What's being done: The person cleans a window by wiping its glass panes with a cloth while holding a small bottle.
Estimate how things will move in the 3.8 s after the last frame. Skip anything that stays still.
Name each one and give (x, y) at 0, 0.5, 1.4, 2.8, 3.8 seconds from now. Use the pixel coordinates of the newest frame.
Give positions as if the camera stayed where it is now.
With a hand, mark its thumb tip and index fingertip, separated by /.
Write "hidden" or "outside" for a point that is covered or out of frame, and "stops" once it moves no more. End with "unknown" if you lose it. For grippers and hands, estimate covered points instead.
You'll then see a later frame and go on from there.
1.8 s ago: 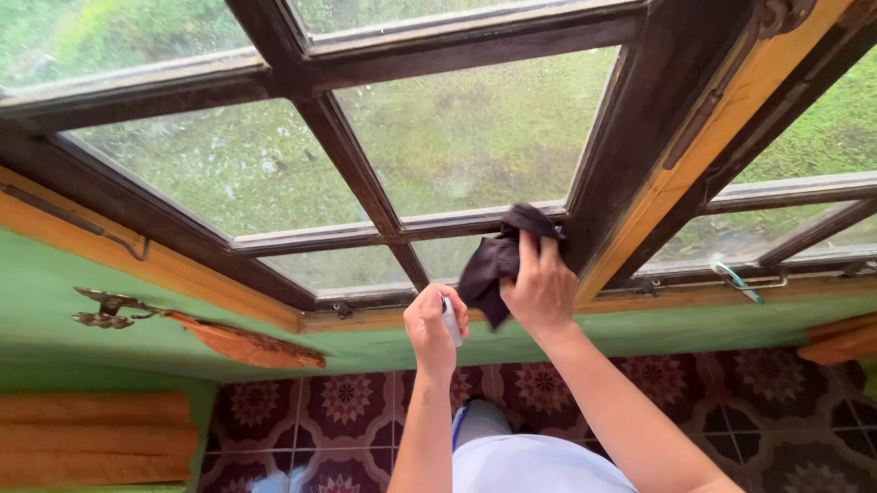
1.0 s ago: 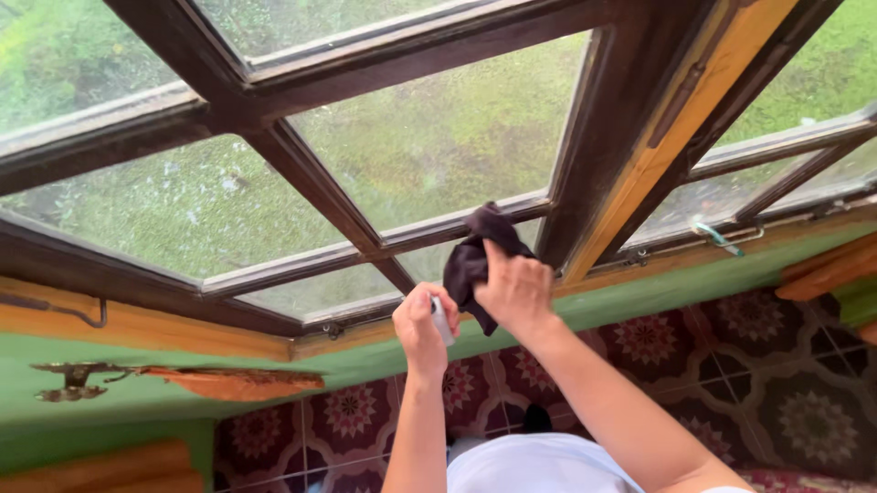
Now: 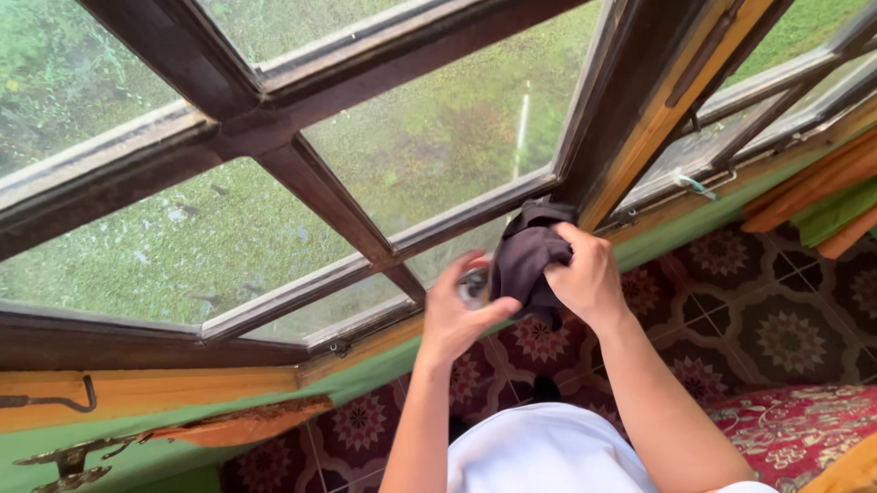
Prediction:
dark purple cloth: (529, 260) (539, 270) (543, 206) (501, 222) (544, 205)
small white spray bottle: (473, 288) (489, 278) (475, 291) (464, 308) (445, 372)
left hand: (514, 303)/(481, 255) (525, 276)/(513, 260) (488, 273)/(501, 270) (475, 289)/(483, 276) (453, 352)/(455, 329)
right hand: (552, 254)/(546, 233) (541, 309)/(554, 247) (536, 201)/(552, 177) (492, 239)/(486, 214) (536, 209)/(524, 184)

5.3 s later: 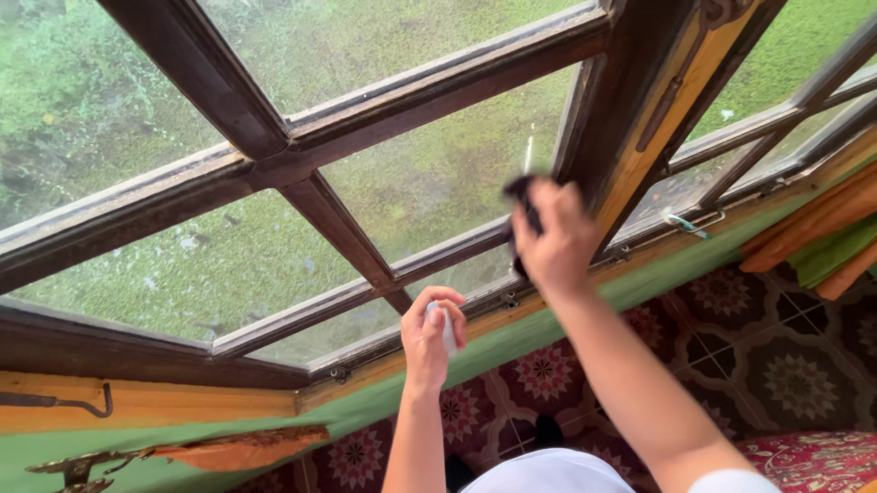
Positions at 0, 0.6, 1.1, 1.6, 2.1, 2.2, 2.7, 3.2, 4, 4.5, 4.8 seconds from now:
dark purple cloth: (523, 212) (533, 255) (537, 174) (542, 163) (536, 155) (531, 173) (543, 175) (522, 201) (499, 221) (522, 222) (485, 191)
small white spray bottle: (443, 323) (502, 259) (456, 290) (458, 298) (479, 299) (483, 298) (494, 304) (478, 337) (456, 286) (436, 275) (423, 267)
left hand: (437, 308)/(460, 303) (495, 219)/(506, 250) (446, 254)/(464, 277) (446, 264)/(469, 289) (467, 265)/(488, 289) (470, 264)/(491, 289) (473, 273)/(498, 291) (454, 311)/(482, 324) (435, 255)/(466, 273) (475, 181)/(481, 206) (407, 235)/(433, 254)
right hand: (513, 199)/(529, 185) (527, 248)/(539, 228) (535, 150)/(558, 127) (548, 139)/(571, 113) (546, 130)/(567, 94) (534, 155)/(559, 113) (528, 157)/(565, 101) (509, 192)/(543, 140) (488, 213)/(503, 173) (518, 193)/(547, 155) (489, 158)/(526, 110)

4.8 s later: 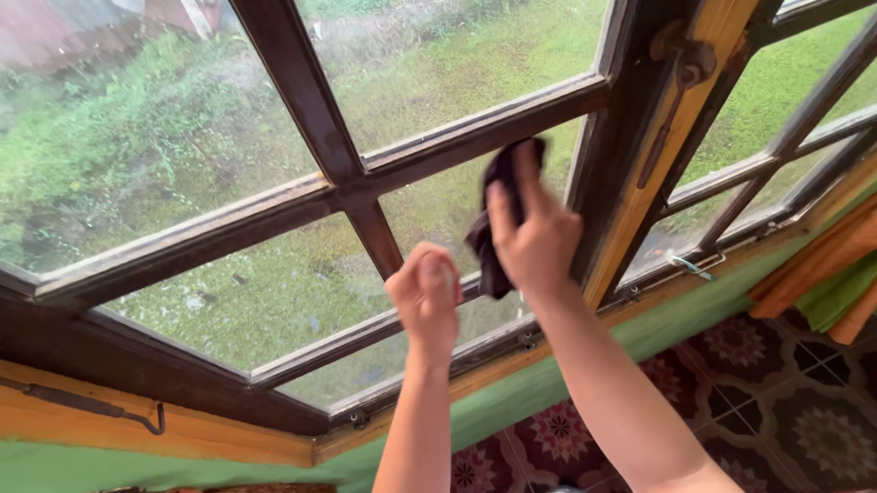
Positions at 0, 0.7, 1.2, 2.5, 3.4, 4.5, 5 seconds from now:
dark purple cloth: (499, 210) (525, 191) (526, 192) (513, 188) (432, 239) (428, 260) (464, 314)
small white spray bottle: (447, 281) (394, 291) (400, 292) (402, 297) (400, 305) hidden (405, 350)
left hand: (433, 251)/(454, 270) (374, 263)/(400, 281) (384, 265)/(410, 282) (384, 267)/(409, 284) (383, 290)/(413, 298) (394, 310)/(417, 321) (388, 325)/(412, 336)
right hand: (501, 181)/(531, 138) (529, 158)/(560, 118) (530, 156)/(564, 115) (499, 172)/(514, 144) (422, 255)/(401, 224) (409, 270)/(399, 239) (458, 317)/(449, 288)

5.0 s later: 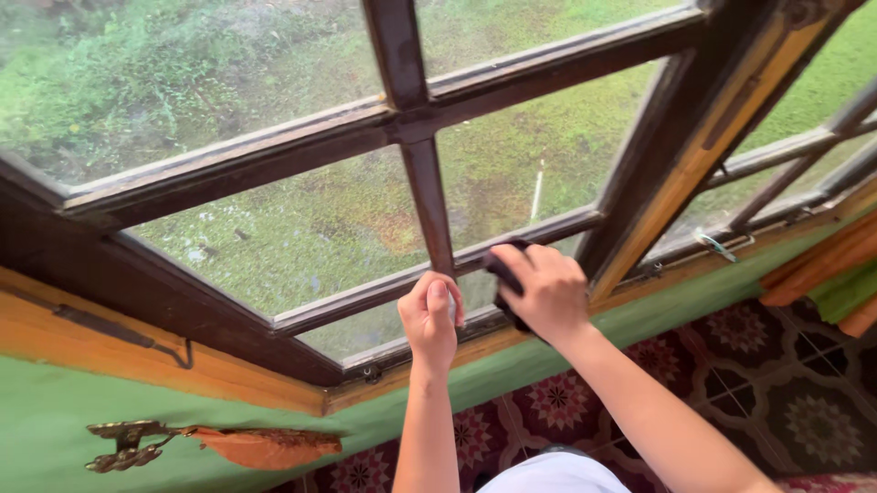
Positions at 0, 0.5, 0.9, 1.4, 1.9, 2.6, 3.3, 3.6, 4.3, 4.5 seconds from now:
dark purple cloth: (510, 278) (496, 271) (562, 180) (566, 187) (588, 159) (613, 182) (601, 239) (610, 217) (582, 262) (583, 293)
small white spray bottle: (451, 307) (449, 320) (470, 328) (479, 318) (515, 300) (547, 296) (551, 300) (545, 288) (538, 305) (535, 325)
left hand: (438, 280)/(458, 294) (436, 295)/(456, 311) (462, 299)/(477, 316) (467, 291)/(485, 310) (504, 275)/(519, 294) (537, 272)/(549, 292) (540, 273)/(553, 291) (535, 265)/(545, 285) (566, 312)/(542, 263) (545, 297)/(567, 275)
right hand: (502, 280)/(499, 250) (487, 263)/(489, 245) (561, 160)/(599, 127) (563, 173)/(605, 133) (568, 147)/(620, 98) (596, 166)/(638, 119) (595, 226)/(611, 194) (604, 188)/(633, 151) (614, 236)/(610, 225) (617, 274)/(616, 261)

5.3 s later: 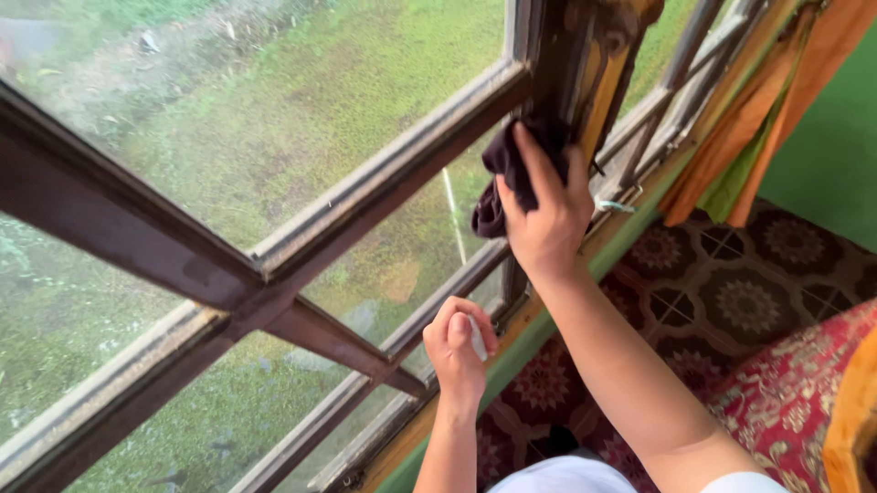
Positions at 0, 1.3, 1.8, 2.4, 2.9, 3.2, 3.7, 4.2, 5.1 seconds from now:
dark purple cloth: (507, 171) (494, 209) (481, 205) (435, 233) (392, 278) (370, 337) (377, 338) (379, 346) (414, 377)
small white spray bottle: (477, 337) (474, 318) (478, 324) (447, 358) (383, 405) (355, 438) (353, 453) (364, 448) (398, 429)
left hand: (459, 309)/(487, 314) (463, 289)/(484, 304) (465, 296)/(487, 309) (432, 344)/(457, 339) (357, 397)/(395, 380) (327, 428)/(369, 405) (327, 441)/(366, 422) (342, 424)/(375, 420) (380, 400)/(405, 407)
right hand: (507, 179)/(526, 140) (485, 193)/(503, 177) (482, 178)/(495, 156) (438, 199)/(446, 177) (391, 255)/(394, 230) (352, 329)/(344, 316) (367, 325)/(359, 311) (368, 341)/(367, 330) (405, 386)/(395, 365)

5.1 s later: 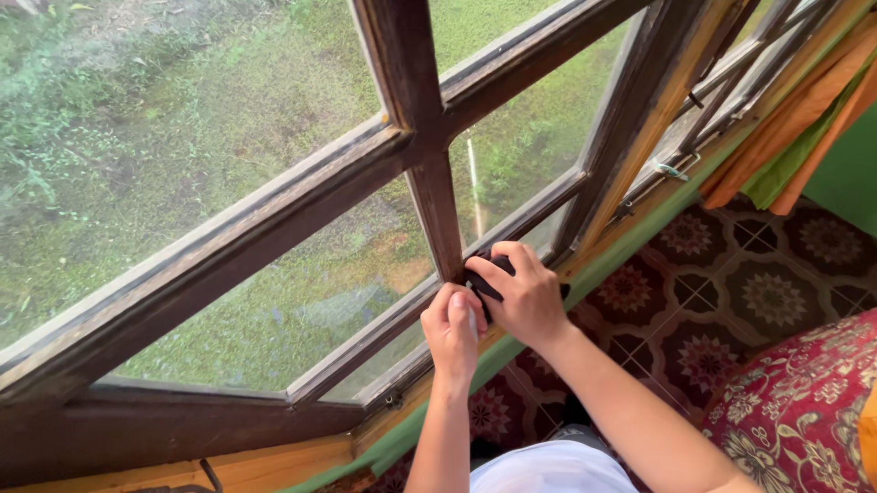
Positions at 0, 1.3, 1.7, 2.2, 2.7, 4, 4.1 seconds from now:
dark purple cloth: (491, 277) (592, 178) (611, 145) (619, 103) (612, 95) (584, 112) (564, 163)
small white spray bottle: (471, 322) (553, 257) (574, 250) (569, 242) (547, 246) (518, 277) (521, 280)
left hand: (460, 292)/(477, 306) (537, 230)/(550, 243) (560, 223)/(568, 235) (555, 219)/(563, 232) (535, 219)/(545, 236) (513, 239)/(526, 262) (516, 242)/(529, 263)
right hand: (479, 286)/(476, 261) (585, 174)/(580, 154) (605, 134)/(612, 112) (616, 84)/(631, 67) (602, 87)/(618, 64) (593, 83)/(612, 69) (569, 129)/(588, 118)

